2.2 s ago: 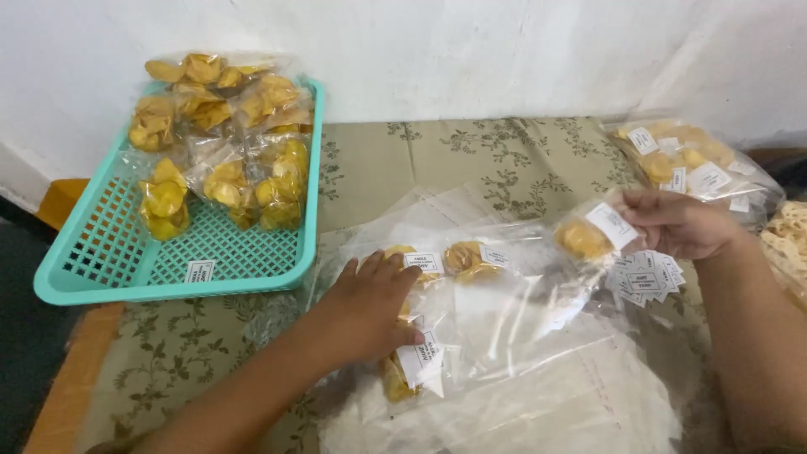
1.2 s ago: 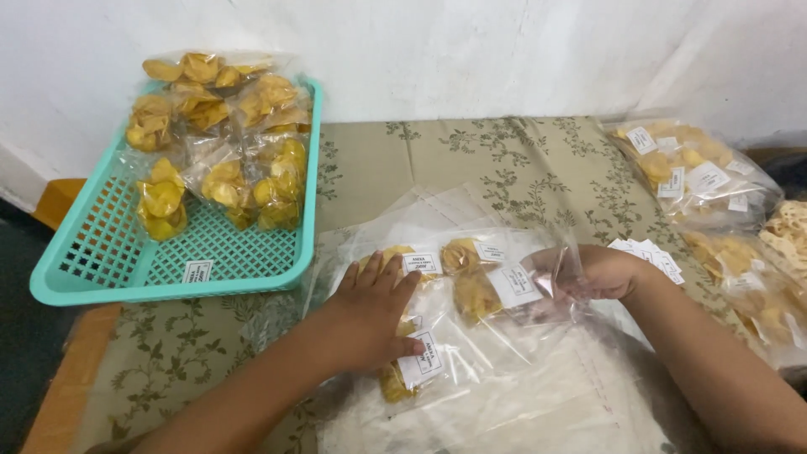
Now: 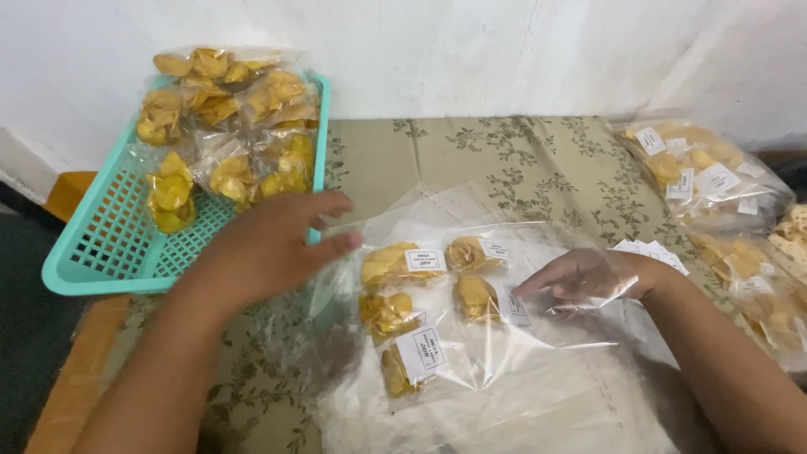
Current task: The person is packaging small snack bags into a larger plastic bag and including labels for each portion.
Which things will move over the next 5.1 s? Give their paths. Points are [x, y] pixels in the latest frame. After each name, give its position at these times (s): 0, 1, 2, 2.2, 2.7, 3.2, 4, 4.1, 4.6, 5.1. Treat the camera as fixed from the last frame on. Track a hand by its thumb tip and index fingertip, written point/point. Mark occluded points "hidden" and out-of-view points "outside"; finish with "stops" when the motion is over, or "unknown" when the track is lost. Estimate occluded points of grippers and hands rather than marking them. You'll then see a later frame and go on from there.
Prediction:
large clear plastic bag: [479, 309] [496, 303] stops
small bag of yellow chips: [170, 193] [192, 153] [458, 345] [462, 347] [449, 295] [442, 304] [438, 326] [436, 322] [427, 298] [431, 298]
white printed label: hidden hidden hidden hidden hidden hidden hidden hidden [572, 225] [546, 245]
left hand: [358, 237]/[350, 207] [185, 152]/[167, 127] [451, 365]/[474, 233] [457, 357]/[475, 234] [445, 316]/[450, 255] [445, 325]/[451, 274] [442, 354]/[450, 311] [440, 346]/[447, 300] [429, 322]/[438, 277] [436, 316]/[442, 280]
right hand: [552, 296]/[520, 297] [643, 212]/[620, 195] [569, 280]/[533, 266] [544, 262]/[545, 268] [585, 231]/[591, 221] [655, 192]/[652, 197] [632, 246]/[638, 238] [633, 238]/[647, 237] [578, 210]/[582, 200] [566, 284]/[529, 257]

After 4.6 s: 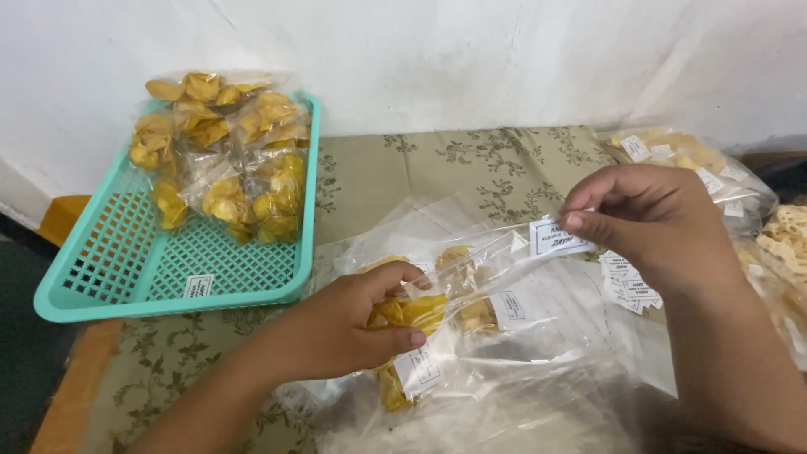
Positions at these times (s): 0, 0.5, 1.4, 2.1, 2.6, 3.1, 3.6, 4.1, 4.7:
small bag of yellow chips: [419, 313] [425, 305] [415, 311] [414, 308] [419, 302] [429, 312] [447, 324] [615, 213] [556, 314]
white printed label: [559, 236] [532, 256] [462, 309] [429, 313] [433, 302] [448, 310] [467, 318] [643, 194] [563, 285]
left hand: [421, 336]/[430, 291] [428, 331]/[434, 294] [430, 341]/[432, 301] [430, 333]/[427, 291] [437, 323]/[447, 256] [445, 332]/[452, 267] [462, 356]/[454, 280] [426, 311]/[424, 267] [413, 330]/[412, 280]
right hand: [564, 220]/[567, 210] [553, 294]/[516, 269] [487, 295]/[463, 284] [504, 279]/[480, 260] [489, 367]/[492, 302] [481, 306]/[451, 265] [482, 320]/[460, 310] [654, 191]/[652, 195] [571, 278]/[571, 278]

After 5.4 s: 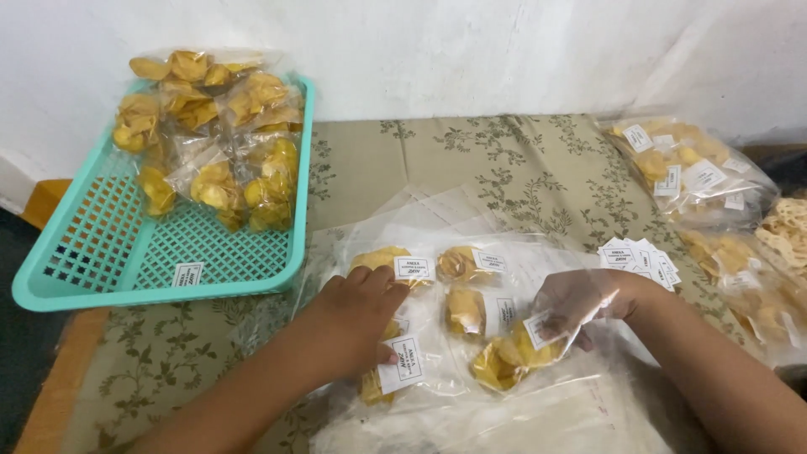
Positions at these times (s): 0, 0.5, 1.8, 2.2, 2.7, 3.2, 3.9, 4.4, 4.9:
large clear plastic bag: [473, 322] [477, 315] [479, 337] stops
small bag of yellow chips: [517, 351] [492, 334] [503, 385] stops
small bag of yellow chips: [212, 180] [212, 180] [206, 176] [196, 172] [182, 134] [475, 441] [458, 421] [457, 388] [440, 369]
white printed label: [545, 329] [529, 326] [538, 363] stops
left hand: [390, 366]/[403, 294] [396, 363]/[400, 287] [229, 196]/[200, 212] [221, 186]/[182, 175] [169, 133]/[148, 132] outside/[456, 446] [451, 386]/[480, 317] [472, 392]/[474, 364] [465, 357]/[458, 341]
right hand: [544, 342]/[541, 344] [529, 329]/[547, 336] [613, 250]/[587, 244] [604, 171]/[592, 164] [630, 228]/[612, 228] [582, 363]/[473, 356] [597, 297]/[590, 283] [619, 269]/[618, 253] [720, 260]/[581, 304]

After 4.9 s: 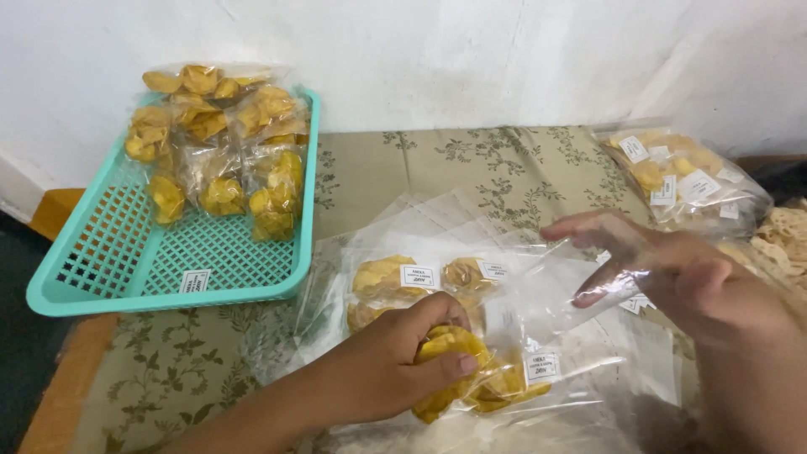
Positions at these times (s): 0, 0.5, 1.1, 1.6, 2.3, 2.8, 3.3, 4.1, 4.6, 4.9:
small bag of yellow chips: [451, 366] [443, 328] [405, 342] [403, 344] [404, 365] [420, 389] [434, 399] [426, 388] [427, 395] [430, 396]
white printed label: hidden hidden [619, 265] [633, 233] [525, 321] [545, 379] [494, 372] [483, 384] [474, 397] [469, 401]
left hand: [472, 358]/[465, 343] [456, 351]/[447, 315] [405, 368]/[403, 313] [400, 378]/[404, 317] [404, 402]/[410, 333] [427, 427]/[438, 367] [437, 435]/[449, 374] [435, 409]/[428, 374] [443, 421]/[438, 381] [446, 425]/[440, 384]
right hand: [715, 261]/[584, 305] [680, 157]/[614, 193] [621, 259]/[620, 250] [657, 226]/[654, 222] [544, 302]/[530, 300] [537, 399]/[519, 374] [510, 382]/[513, 372] [497, 386]/[498, 384] [499, 382]/[504, 386] [503, 385]/[479, 374]

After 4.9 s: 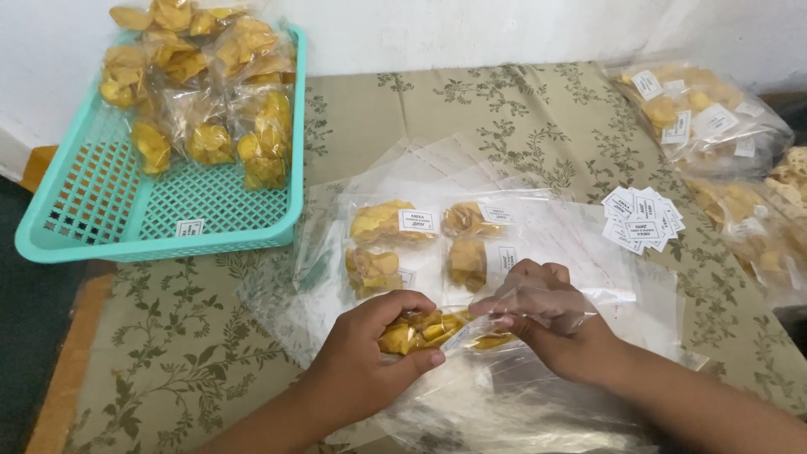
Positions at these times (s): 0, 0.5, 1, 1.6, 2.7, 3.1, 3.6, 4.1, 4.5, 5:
large clear plastic bag: [467, 271] [467, 271] [467, 271] [467, 271] [467, 271] [498, 281] [495, 275] [474, 264] [481, 154] [451, 336]
small bag of brownish chips: [479, 262] [479, 262] [479, 262] [479, 262] [479, 262] [479, 262] [479, 262] [485, 259] [491, 156] [467, 364]
small bag of yellow chips: [504, 323] [504, 323] [504, 323] [504, 323] [504, 323] [504, 323] [504, 323] [511, 305] [561, 191] [520, 344]
small bag of yellow chips: [426, 332] [429, 305] [458, 362] [462, 387] [546, 164] [547, 154] stops
white printed label: [541, 305] [541, 305] [541, 305] [541, 305] [541, 305] [541, 305] [541, 305] [537, 282] [569, 165] hidden
white printed label: [464, 335] [448, 291] [459, 366] [476, 390] [561, 167] [559, 160] stops
left hand: [441, 356]/[434, 318] [430, 335]/[415, 275] [433, 334]/[444, 346] [464, 403]/[481, 365] [422, 325]/[418, 296] [463, 235]/[462, 227] [516, 211]/[482, 207] [509, 196]/[485, 186] [440, 29]/[411, 50] [372, 404]/[370, 399]
right hand: [497, 317]/[474, 307] [570, 279]/[554, 214] [498, 329]/[495, 341] [481, 377]/[468, 348] [594, 180]/[572, 178] [664, 176]/[635, 160] [585, 370]/[542, 366] [560, 315]/[552, 309] [620, 192]/[626, 187] [570, 411]/[551, 385]

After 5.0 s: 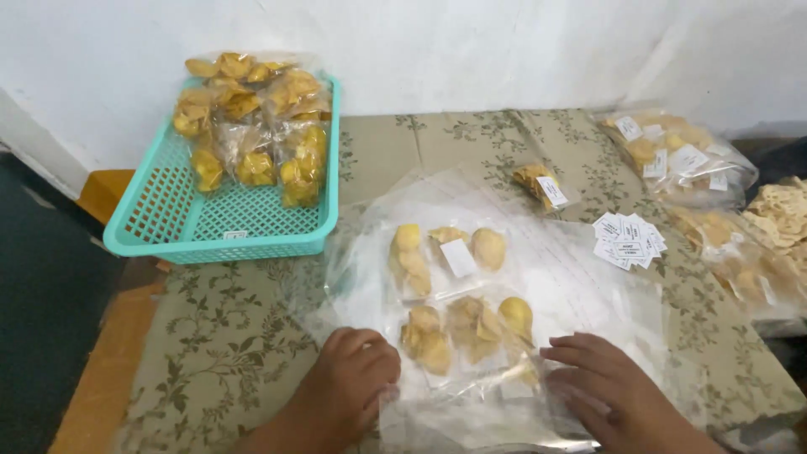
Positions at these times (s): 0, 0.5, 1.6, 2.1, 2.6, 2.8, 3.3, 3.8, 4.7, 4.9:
large clear plastic bag: [460, 315] [458, 318] [454, 283] [613, 151] [711, 230] [734, 249] [715, 247] [717, 241] [730, 238] [731, 235]
small bag of brownish chips: [474, 330] [474, 304] [474, 304] [639, 140] hidden hidden hidden hidden hidden hidden
small bag of yellow chips: [517, 334] [510, 333] hidden [680, 186] [734, 261] [746, 277] [734, 273] [728, 266] hidden hidden
left hand: [392, 385]/[390, 382] [390, 377]/[385, 390] [384, 316]/[392, 318] [384, 318]/[393, 309] [388, 320]/[393, 308] [387, 322]/[390, 305] [395, 326]/[393, 303] [392, 325]/[390, 301] [406, 341]/[409, 326] [407, 342]/[409, 325]
right hand: [562, 399]/[546, 377] [568, 376]/[550, 391] [482, 328]/[466, 293] [707, 137]/[693, 151] unknown

